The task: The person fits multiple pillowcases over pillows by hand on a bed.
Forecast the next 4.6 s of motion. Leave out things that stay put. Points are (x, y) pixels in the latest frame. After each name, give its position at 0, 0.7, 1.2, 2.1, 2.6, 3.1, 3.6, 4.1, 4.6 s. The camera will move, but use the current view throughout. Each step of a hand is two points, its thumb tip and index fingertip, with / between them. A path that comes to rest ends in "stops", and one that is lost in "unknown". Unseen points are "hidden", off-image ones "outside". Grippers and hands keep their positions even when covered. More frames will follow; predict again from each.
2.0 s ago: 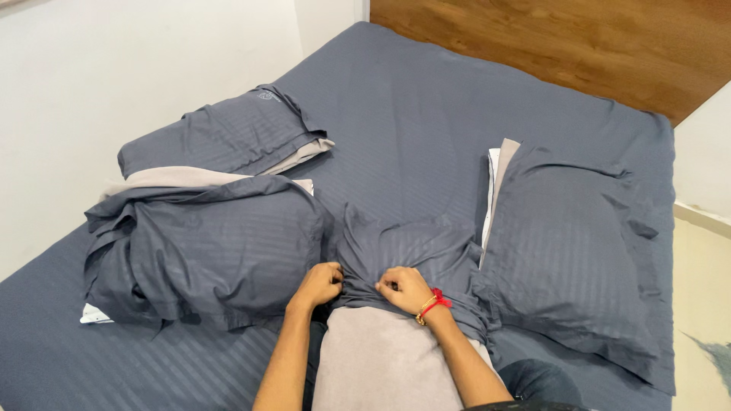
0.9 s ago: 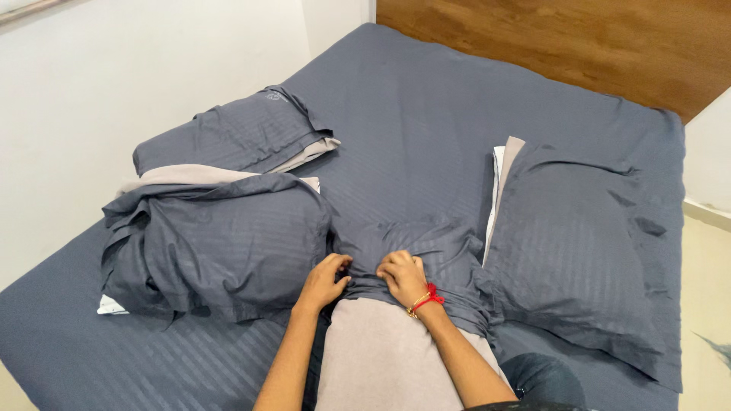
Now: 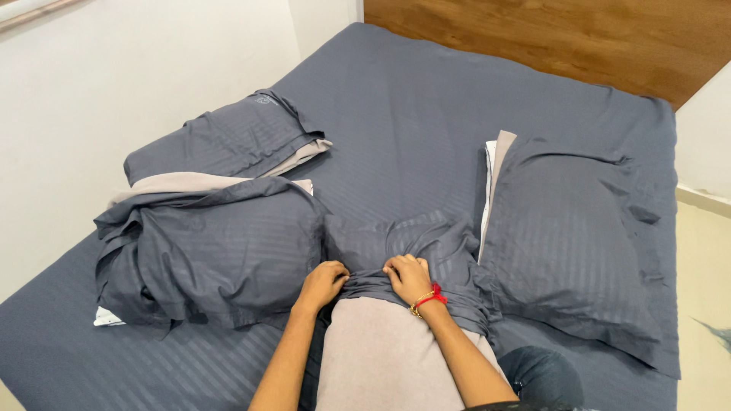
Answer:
dark gray striped pillowcase: (409, 268) (409, 269) (403, 266) (404, 273) (412, 272) (402, 276) (401, 251) (411, 270) (411, 265)
beige pillow: (391, 352) (391, 355) (404, 363) (406, 365) (409, 364) (411, 360) (412, 347) (418, 354) (417, 346)
left hand: (347, 278)/(346, 275) (349, 293)/(352, 292) (371, 274)/(356, 273) (369, 291)/(365, 290) (384, 286)/(377, 287) (417, 233)/(418, 232) (402, 197)/(402, 200) (410, 212)/(410, 215) (414, 211)/(415, 213)
right hand: (385, 269)/(387, 271) (387, 274)/(388, 273) (427, 295)/(429, 295) (456, 299)/(458, 294) (458, 292)/(460, 289) (464, 294)/(471, 283) (453, 287)/(461, 302) (482, 318)/(490, 300) (455, 308)/(458, 311)

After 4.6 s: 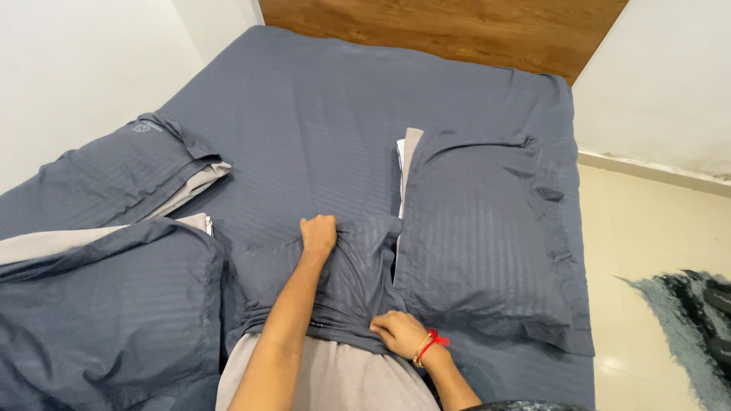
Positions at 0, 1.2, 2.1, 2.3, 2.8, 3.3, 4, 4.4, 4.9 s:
dark gray striped pillowcase: (328, 285) (318, 283) (317, 288) (315, 292) (311, 309) (311, 306) (313, 314) (315, 313) (323, 310)
beige pillow: (340, 374) (308, 394) (318, 395) (321, 399) (361, 407) outside outside outside outside
left hand: (329, 224)/(332, 226) (257, 277)/(247, 285) (265, 250)/(263, 247) (262, 250)/(260, 246) (262, 249)/(256, 247) (259, 248)/(255, 249) (257, 264)/(250, 273) (280, 318)/(273, 298) (265, 327)/(268, 322)
right hand: (372, 329)/(377, 330) (287, 335)/(291, 330) (242, 367)/(246, 368) (231, 390)/(240, 385) outside (260, 386)/(275, 383) (337, 327)/(346, 320) (354, 329)/(363, 321) (375, 315)/(380, 313)

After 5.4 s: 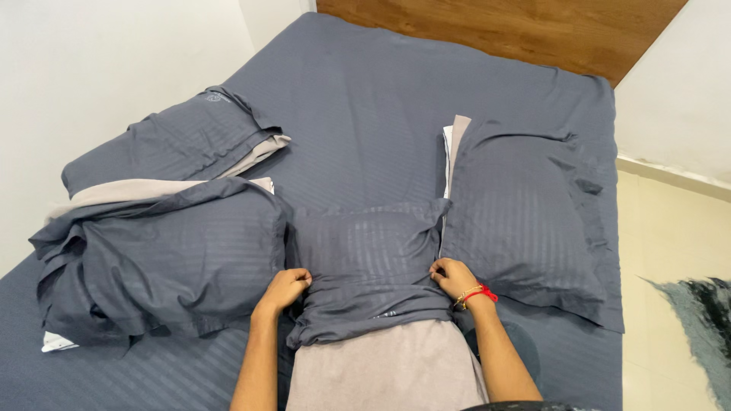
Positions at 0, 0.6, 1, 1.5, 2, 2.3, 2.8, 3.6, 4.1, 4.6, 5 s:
beige pillow: (383, 365) (387, 359) (394, 350) (396, 343) (390, 344) (385, 355) (383, 361) (384, 360) (386, 362) (390, 364) (392, 354)
left hand: (309, 281)/(308, 282) (373, 226)/(374, 204) (370, 199)/(370, 202) (360, 189)/(360, 193) (371, 218)/(369, 203) (341, 288)/(334, 275) (328, 281)/(322, 284) (339, 284)/(325, 294) (368, 276)/(352, 272) (425, 298)/(397, 289) (459, 297)/(420, 265)
right hand: (433, 277)/(433, 272) (433, 281)/(433, 276) (425, 275)/(430, 281) (430, 283)/(433, 287) (436, 277)/(439, 267) (427, 292)/(428, 293) (411, 283)/(414, 282) (414, 283)/(414, 277) (432, 299)/(431, 299) (437, 310)/(430, 308) (427, 283)/(423, 278)

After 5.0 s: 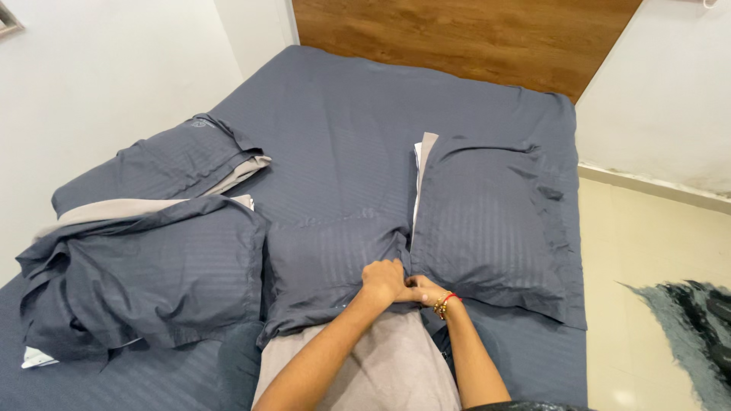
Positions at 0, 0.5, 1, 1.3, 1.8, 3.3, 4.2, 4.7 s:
dark gray striped pillowcase: (337, 268) (333, 249) (343, 196) (325, 186) (346, 240) (345, 258) stops
beige pillow: (368, 360) (366, 337) (317, 308) (318, 297) (351, 330) (356, 352) (347, 343) (345, 348)
left hand: (427, 299)/(392, 270) (389, 270)/(378, 257) (314, 214)/(314, 213) (282, 236)/(287, 233) (317, 276)/(308, 249) (312, 267)/(303, 260) (305, 243)/(304, 242) (324, 259)/(319, 269)
right hand: (404, 290)/(401, 286) (409, 261)/(392, 245) (385, 263)/(375, 271) (402, 240)/(392, 239) (384, 279)/(388, 267) (382, 257)/(385, 259) (360, 252)/(362, 238) (351, 246)/(352, 244)

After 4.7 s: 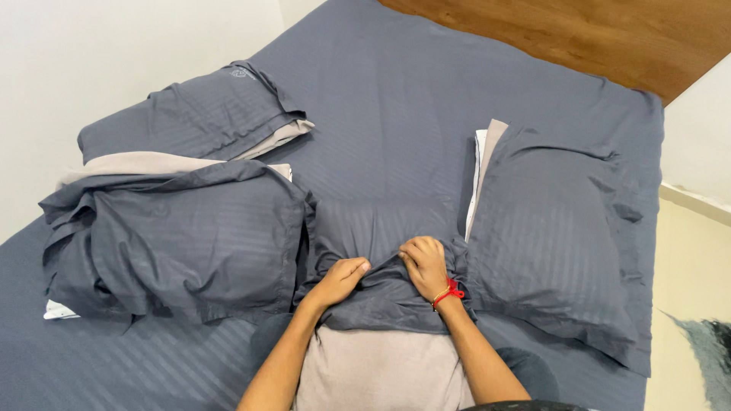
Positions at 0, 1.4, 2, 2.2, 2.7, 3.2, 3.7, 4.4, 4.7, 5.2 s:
dark gray striped pillowcase: (386, 265) (378, 250) (383, 251) (388, 247) (386, 246) (391, 248) (386, 248) (390, 256) (399, 255) (402, 258)
beige pillow: (384, 368) (373, 343) (382, 336) (388, 331) (385, 336) (380, 341) (383, 345) (387, 354) (398, 356) (402, 359)
left hand: (369, 264)/(361, 273) (348, 162)/(345, 165) (353, 163)/(349, 162) (351, 166)/(349, 166) (354, 168)/(350, 166) (342, 209)/(340, 208) (341, 235)/(338, 228) (328, 270)/(329, 263) (365, 261)/(366, 250) (366, 280)/(366, 279)
right hand: (400, 255)/(402, 253) (401, 228)/(407, 207) (400, 165)/(402, 168) (406, 145)/(407, 144) (402, 155)/(401, 152) (396, 209)/(399, 209) (417, 238)/(420, 227) (447, 260)/(455, 249) (454, 269)/(454, 269) (442, 263)/(445, 261)

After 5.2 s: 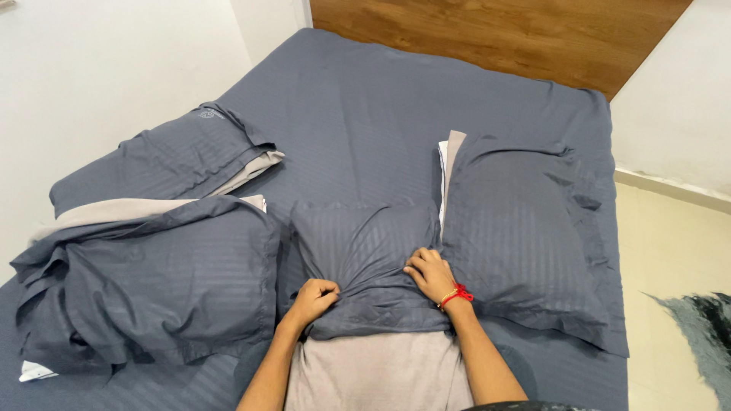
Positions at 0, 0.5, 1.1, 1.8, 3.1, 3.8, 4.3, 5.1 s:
dark gray striped pillowcase: (368, 269) (367, 273) (357, 276) (355, 267) (351, 270) (353, 270) (349, 248) (353, 251)
beige pillow: (377, 370) (369, 367) (365, 359) (366, 373) (361, 381) (366, 377) (369, 347) (376, 353)
left hand: (334, 296)/(336, 294) (322, 240)/(309, 234) (296, 208)/(280, 204) (306, 294)/(305, 293) (316, 290)/(305, 295) (319, 281)/(305, 279) (306, 263)/(275, 241) (378, 264)/(359, 230)
right hand: (405, 269)/(408, 267) (415, 246)/(424, 236) (426, 225)/(432, 229) (402, 277)/(402, 265) (377, 301)/(376, 299) (399, 286)/(420, 266) (412, 267)/(420, 238) (419, 291)/(420, 295)

